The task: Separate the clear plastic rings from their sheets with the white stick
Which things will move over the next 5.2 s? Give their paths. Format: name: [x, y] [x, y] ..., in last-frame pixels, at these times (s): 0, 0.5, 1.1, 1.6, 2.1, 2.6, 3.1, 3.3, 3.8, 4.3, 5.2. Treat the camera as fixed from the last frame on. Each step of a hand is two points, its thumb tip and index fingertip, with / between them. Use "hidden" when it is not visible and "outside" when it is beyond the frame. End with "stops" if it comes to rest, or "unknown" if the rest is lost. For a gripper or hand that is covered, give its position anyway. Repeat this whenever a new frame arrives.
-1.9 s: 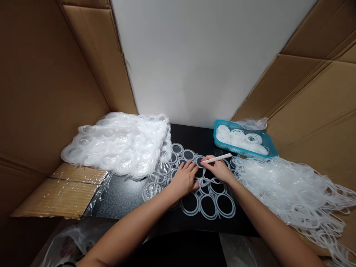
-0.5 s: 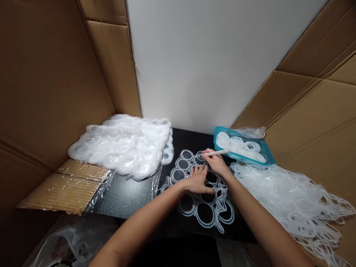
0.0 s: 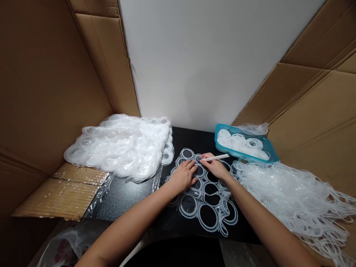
white stick: [215, 158] [235, 155] [213, 163] [212, 163] [223, 160] [210, 174] [212, 169] [209, 176] [238, 163] [211, 186] [227, 181]
left hand: [198, 179]/[199, 166] [198, 183]/[197, 166] [193, 183]/[195, 171] [193, 182]/[195, 171] [193, 183]/[194, 170] [194, 185]/[194, 173] [192, 190]/[194, 176] [193, 190]/[194, 176] [194, 193]/[193, 179] [190, 209]/[192, 194] [188, 212]/[190, 197]
right hand: [201, 160]/[202, 161] [220, 150]/[216, 151] [199, 165]/[198, 167] [198, 165]/[199, 168] [212, 155]/[209, 159] [198, 168]/[196, 171] [198, 170]/[199, 174] [197, 174]/[194, 175] [223, 155]/[220, 157] [195, 187]/[194, 190] [214, 172]/[210, 175]

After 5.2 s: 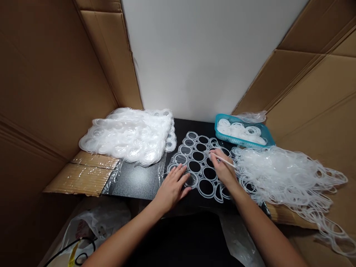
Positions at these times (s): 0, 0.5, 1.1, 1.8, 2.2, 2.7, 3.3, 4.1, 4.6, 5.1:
white stick: [224, 160] [207, 180] [203, 203] [189, 169] [188, 168] [188, 173] [207, 145] [191, 157] [189, 169] [310, 158]
left hand: [189, 189]/[191, 176] [185, 198]/[189, 185] [184, 197]/[189, 188] [171, 188]/[175, 177] [171, 189]/[174, 178] [170, 189]/[175, 178] [169, 186]/[174, 180] [176, 175]/[180, 167] [176, 175]/[180, 168] [180, 162]/[184, 159]
right hand: [212, 153]/[208, 157] [191, 180]/[190, 184] [193, 185]/[188, 187] [177, 169]/[177, 173] [175, 173]/[178, 178] [175, 175]/[176, 180] [194, 144]/[197, 151] [179, 161]/[179, 164] [182, 157]/[180, 160] [284, 156]/[290, 159]

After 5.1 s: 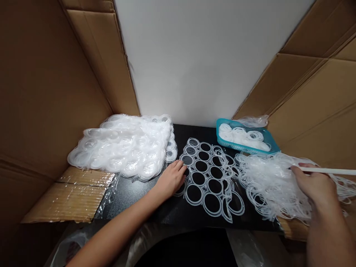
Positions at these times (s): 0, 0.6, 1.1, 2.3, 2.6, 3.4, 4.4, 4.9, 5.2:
white stick: [325, 171] [202, 155] [199, 161] [201, 153] [209, 140] [201, 142] [243, 128] outside [260, 185]
sheet of clear plastic rings: [209, 173] [207, 175] [206, 175] [205, 175] [205, 172] [205, 172] [204, 172] [198, 167] [202, 169]
left hand: [184, 176]/[188, 172] [184, 176]/[187, 166] [184, 176]/[186, 166] [187, 165]/[190, 158] [187, 166]/[188, 163] [191, 160]/[193, 152] [190, 158]/[191, 150] [181, 146]/[184, 142] [179, 169]/[183, 166]
right hand: [295, 168]/[302, 171] [188, 161]/[192, 164] [186, 164]/[187, 168] [189, 155]/[188, 157] [201, 137]/[199, 140] [191, 146]/[191, 148] [223, 123]/[225, 128] [341, 164]/[347, 174] [236, 180]/[233, 182]

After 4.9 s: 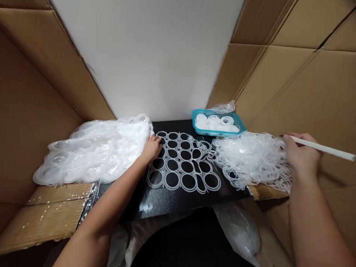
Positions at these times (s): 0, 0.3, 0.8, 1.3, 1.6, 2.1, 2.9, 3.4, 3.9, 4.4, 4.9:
white stick: [322, 148] [224, 164] [175, 173] [172, 179] [179, 163] [173, 161] [182, 145] [172, 151] [173, 153] [174, 158] [197, 132]
left hand: [160, 144]/[163, 139] [158, 166]/[162, 162] [155, 201]/[159, 191] [155, 203]/[160, 192] [154, 205]/[160, 193] [164, 187]/[162, 176] [161, 188]/[162, 178] [166, 173]/[164, 166] [165, 174]/[164, 164] [164, 174]/[163, 164] [166, 183]/[166, 174]
right hand: [284, 133]/[288, 140] [206, 164]/[205, 167] [162, 183]/[167, 186] [159, 189]/[160, 192] [172, 158]/[170, 161] [161, 171]/[162, 174] [172, 144]/[171, 147] [161, 158]/[166, 161] [161, 160]/[163, 163] [162, 162]/[162, 164] [182, 133]/[188, 137]

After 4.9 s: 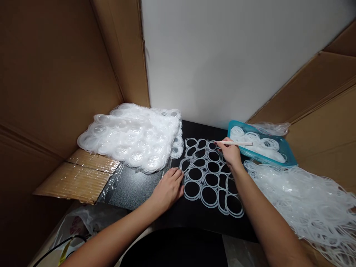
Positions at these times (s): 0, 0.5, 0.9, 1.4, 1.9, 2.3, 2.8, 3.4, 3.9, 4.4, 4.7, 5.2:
white stick: [234, 143] [211, 150] [203, 158] [202, 166] [224, 152] [224, 164] [215, 158] [225, 152] [214, 156] [212, 160] stops
left hand: [184, 184]/[186, 175] [184, 168]/[185, 167] [179, 167]/[181, 168] [177, 178]/[185, 171] [180, 178]/[186, 176] [187, 164]/[180, 157] [194, 154]/[189, 141] [190, 145]/[189, 142] [188, 154]/[193, 143] [188, 156]/[194, 144] [188, 157]/[194, 145] [191, 159]/[196, 141]
right hand: [216, 138]/[221, 145] [194, 154]/[199, 157] [188, 166]/[194, 168] [188, 168]/[183, 168] [206, 152]/[210, 156] [208, 153]/[210, 153] [199, 157]/[203, 161] [223, 148]/[225, 152] [195, 153]/[196, 157] [194, 155]/[192, 158] [194, 155]/[192, 159] [199, 151]/[197, 155]

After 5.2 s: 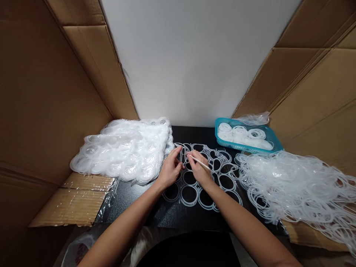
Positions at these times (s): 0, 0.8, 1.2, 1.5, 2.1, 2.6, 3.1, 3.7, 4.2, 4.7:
white stick: [200, 162] [213, 146] [205, 151] [202, 154] [203, 156] [224, 145] [228, 152] [209, 164] [202, 187] [203, 188]
sheet of clear plastic rings: [199, 175] [199, 175] [199, 175] [199, 175] [199, 175] [198, 172] [200, 173] [197, 168] [198, 173] [198, 173]
left hand: [182, 164]/[184, 146] [184, 148]/[182, 145] [183, 149]/[178, 146] [183, 150]/[178, 147] [184, 150]/[179, 146] [176, 147]/[178, 147] [175, 161]/[180, 156] [173, 183]/[175, 172] [179, 201]/[185, 192] [177, 201]/[184, 193]
right hand: [188, 155]/[187, 159] [197, 144]/[201, 149] [186, 149]/[188, 153] [186, 150]/[185, 153] [187, 151]/[186, 154] [210, 138]/[210, 142] [228, 147]/[230, 149] [192, 167]/[197, 170] [186, 189]/[189, 194] [185, 188]/[186, 193]

